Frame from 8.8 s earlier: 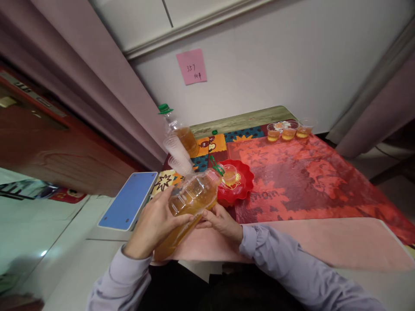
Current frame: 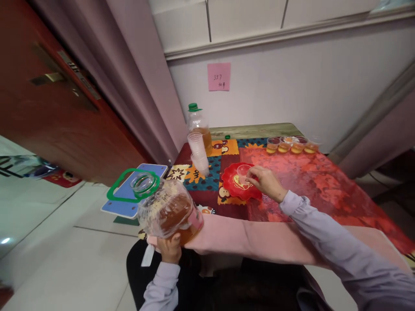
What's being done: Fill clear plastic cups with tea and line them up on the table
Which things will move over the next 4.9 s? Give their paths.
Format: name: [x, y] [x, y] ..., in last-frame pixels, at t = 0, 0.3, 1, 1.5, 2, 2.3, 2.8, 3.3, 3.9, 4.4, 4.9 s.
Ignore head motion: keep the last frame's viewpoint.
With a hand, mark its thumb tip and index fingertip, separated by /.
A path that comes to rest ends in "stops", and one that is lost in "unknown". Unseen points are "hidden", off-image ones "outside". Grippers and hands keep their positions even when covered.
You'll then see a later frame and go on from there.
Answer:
large tea bottle with green handle: [165, 210] [167, 211] [168, 208] [180, 201] [187, 199] [186, 195] [207, 190] [203, 199] [206, 194] stops
left hand: [179, 230]/[174, 218] [180, 231]/[169, 216] [182, 224]/[155, 202] [193, 217]/[166, 194] [194, 216]/[170, 191] [193, 210]/[171, 188] [210, 204]/[189, 178] [207, 204]/[191, 177] [209, 200]/[199, 173] stops
right hand: [247, 179]/[249, 180] [247, 179]/[244, 172] [241, 179]/[247, 162] [220, 202]/[219, 181] [203, 222]/[200, 190] [202, 230]/[202, 188] [213, 210]/[208, 191] [210, 213]/[198, 213] [213, 209]/[199, 210] stops

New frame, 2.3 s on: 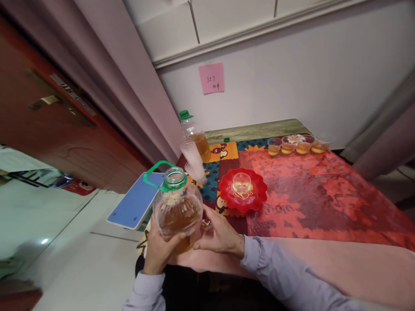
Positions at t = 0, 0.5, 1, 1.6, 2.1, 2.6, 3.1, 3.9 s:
large tea bottle with green handle: [178, 212] [199, 206] [196, 215] [199, 209] stops
left hand: [185, 228]/[164, 202] [202, 222]/[180, 193] [200, 221]/[183, 191] [202, 216]/[191, 187] [202, 215]/[192, 186] stops
right hand: [192, 253]/[195, 202] [203, 230]/[201, 205] [201, 232]/[193, 229] [204, 228]/[193, 226] [204, 226]/[193, 226] [205, 224]/[193, 225] stops

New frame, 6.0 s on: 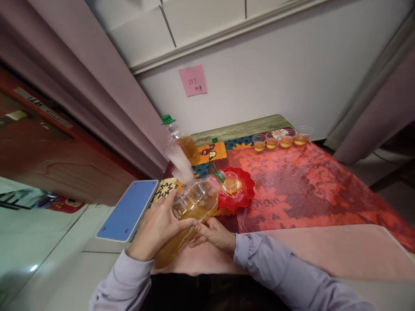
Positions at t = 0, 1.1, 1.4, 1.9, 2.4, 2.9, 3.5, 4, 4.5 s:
large tea bottle with green handle: [190, 213] [190, 214] [189, 212] [180, 215] [177, 216] [173, 215] [175, 218] stops
clear plastic cup: [230, 182] [230, 182] [230, 182] [230, 182] [230, 182] [230, 183] [238, 146] [247, 147] [247, 147]
left hand: [191, 217]/[178, 191] [192, 218]/[180, 190] [191, 223]/[173, 194] [181, 231]/[156, 207] [181, 232]/[152, 210] [178, 232]/[149, 212] [178, 231]/[149, 212] [177, 231]/[151, 214] [176, 233]/[148, 217]
right hand: [194, 226]/[183, 228] [193, 228]/[184, 228] [192, 232]/[190, 220] [190, 245]/[190, 224] [230, 179]/[233, 171] [227, 190]/[227, 173] [234, 149]/[238, 140] [240, 144]/[247, 139] [240, 144]/[249, 140]

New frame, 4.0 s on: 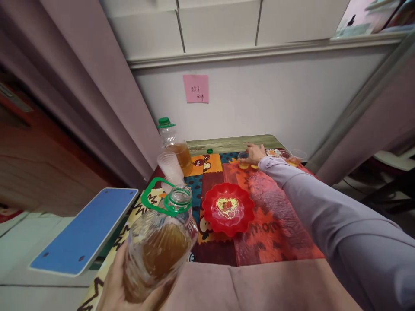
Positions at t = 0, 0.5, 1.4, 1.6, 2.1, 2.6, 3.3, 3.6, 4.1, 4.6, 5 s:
large tea bottle with green handle: [162, 244] [160, 249] [165, 250] [165, 250] [166, 250] [168, 246] [169, 243] [169, 240] [172, 240] [183, 239] [178, 251]
clear plastic cup: hidden hidden hidden hidden hidden [223, 199] [227, 202] [227, 200] [229, 205] stops
left hand: [162, 269]/[127, 241] [161, 272]/[122, 246] [168, 279]/[125, 248] [169, 279]/[126, 248] [173, 279]/[127, 247] [172, 273]/[130, 242] [174, 268]/[133, 238] [171, 268]/[131, 239] [177, 263]/[140, 232] [185, 254]/[157, 220] [182, 259]/[158, 221]
right hand: [238, 160]/[245, 156] [238, 160]/[246, 157] [174, 196]/[177, 195] [176, 194]/[181, 195] [177, 185]/[178, 190] [227, 200]/[226, 202] [227, 210]/[232, 186] [226, 207]/[232, 186] [183, 278]/[190, 223] [192, 260]/[187, 234] [188, 270]/[179, 255]

